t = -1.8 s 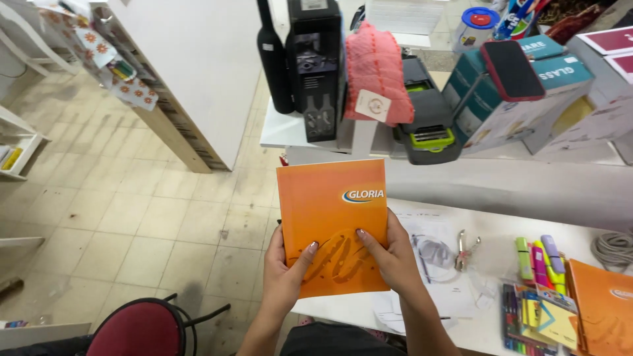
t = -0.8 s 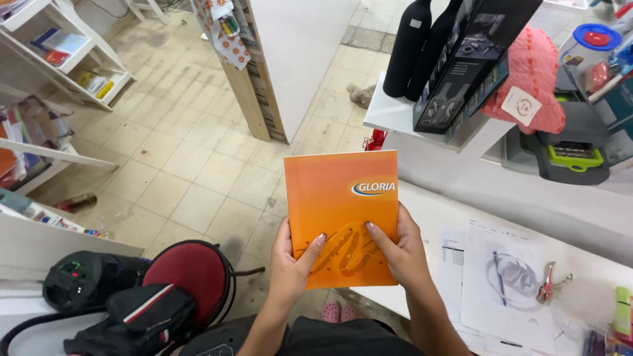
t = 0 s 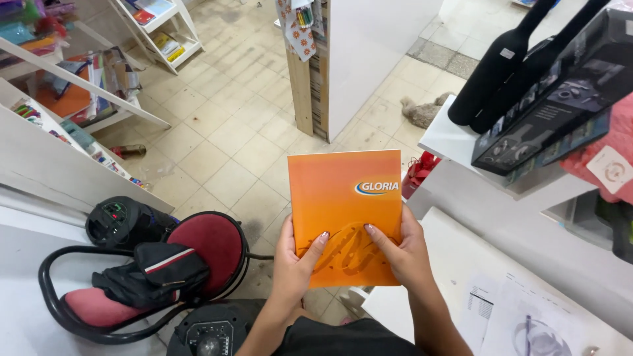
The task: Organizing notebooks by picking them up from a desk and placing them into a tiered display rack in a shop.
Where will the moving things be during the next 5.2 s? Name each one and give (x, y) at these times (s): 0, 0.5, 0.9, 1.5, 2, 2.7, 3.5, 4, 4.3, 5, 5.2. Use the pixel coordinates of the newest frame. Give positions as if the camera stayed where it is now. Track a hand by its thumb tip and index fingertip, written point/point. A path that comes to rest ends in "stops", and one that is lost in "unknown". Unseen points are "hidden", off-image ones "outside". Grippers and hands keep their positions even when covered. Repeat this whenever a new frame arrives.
orange Gloria notebook: (346, 219) (272, 153) (217, 123) (198, 98) (186, 54) outside outside outside outside outside outside
left hand: (327, 234)/(317, 211) (245, 160)/(248, 149) (193, 129)/(198, 123) (173, 102)/(179, 99) (167, 60)/(170, 63) outside outside outside outside outside outside
right hand: (368, 226)/(373, 199) (288, 158)/(298, 141) (230, 125)/(241, 110) (210, 100)/(222, 89) (198, 51)/(204, 43) outside outside outside outside outside outside

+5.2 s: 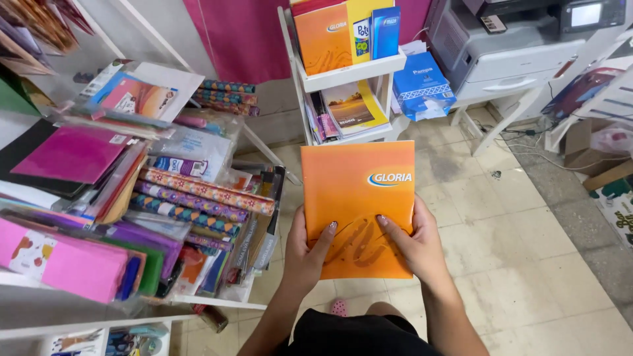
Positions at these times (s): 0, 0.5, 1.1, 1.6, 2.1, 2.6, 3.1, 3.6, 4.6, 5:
orange Gloria notebook: (358, 211) (356, 112) (364, 48) (341, 26) (335, 37) (331, 42) (329, 44) (328, 35) stops
left hand: (333, 223)/(325, 204) (342, 120)/(326, 104) (345, 56)/(342, 48) (327, 31)/(323, 28) (321, 45)/(319, 45) (315, 47)/(313, 45) (315, 49)/(310, 53) (304, 36)/(302, 33) (351, 8)/(354, 14) (409, 8)/(414, 15)
right hand: (382, 217)/(384, 192) (372, 109)/(375, 90) (382, 38)/(379, 25) (359, 20)/(355, 16) (351, 28)/(345, 21) (346, 35)/(342, 31) (345, 39)/(344, 35) (349, 30)/(353, 30) (379, 2)/(381, 8) (443, 20)/(440, 28)

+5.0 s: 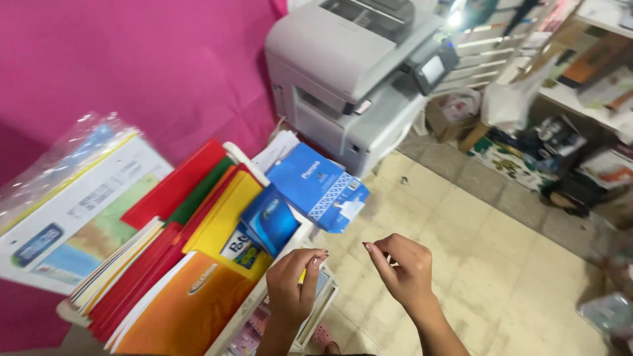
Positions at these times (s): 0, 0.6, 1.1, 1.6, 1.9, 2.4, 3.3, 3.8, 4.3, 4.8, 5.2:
left hand: (314, 259)/(324, 255) outside outside unknown
right hand: (370, 244)/(374, 256) outside outside unknown

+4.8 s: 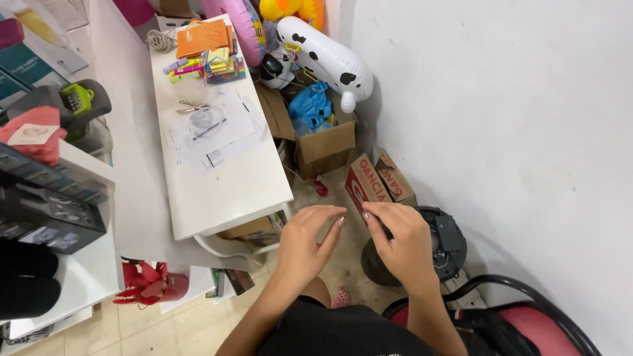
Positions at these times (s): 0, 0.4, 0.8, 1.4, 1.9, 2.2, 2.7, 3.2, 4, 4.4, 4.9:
left hand: (340, 221)/(345, 212) (320, 132)/(323, 125) (286, 73)/(288, 67) (267, 30)/(266, 26) (246, 46)/(243, 41) (235, 59)/(233, 54) (215, 39)/(211, 37) outside (197, 27)/(194, 25) (193, 37)/(185, 35) (192, 31)/(172, 32)
right hand: (366, 215)/(362, 207) (342, 125)/(338, 125) (303, 66)/(298, 67) (279, 21)/(273, 23) (249, 40)/(244, 43) (242, 53)/(236, 56) (217, 26)/(212, 31) outside (191, 15)/(189, 14) (187, 22)/(184, 18) (192, 22)/(186, 17)

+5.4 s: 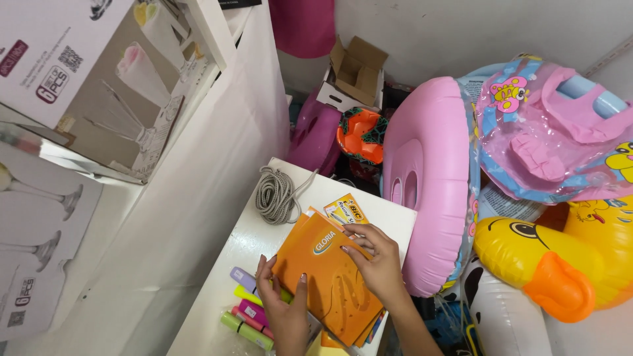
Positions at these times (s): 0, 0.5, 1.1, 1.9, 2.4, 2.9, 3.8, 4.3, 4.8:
orange Gloria notebook: (331, 277) (331, 288) (318, 307) outside hidden hidden hidden hidden hidden
left hand: (302, 276)/(276, 258) (297, 284)/(268, 267) (276, 325)/(288, 321) outside unknown
right hand: (343, 246)/(344, 227) (343, 253)/(349, 226) (362, 302)/(390, 272) outside unknown

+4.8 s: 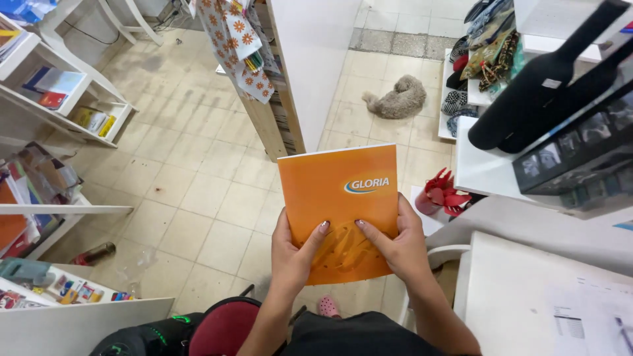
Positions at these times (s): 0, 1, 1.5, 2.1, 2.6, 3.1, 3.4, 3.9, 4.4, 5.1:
orange Gloria notebook: (341, 215) (130, 157) (66, 84) outside outside outside outside outside outside outside
left hand: (334, 221)/(319, 204) (124, 165)/(116, 166) (56, 88)/(52, 97) outside outside outside outside outside outside outside
right hand: (353, 223)/(365, 198) (137, 152)/(142, 133) (76, 79)/(75, 68) outside outside outside outside outside outside outside

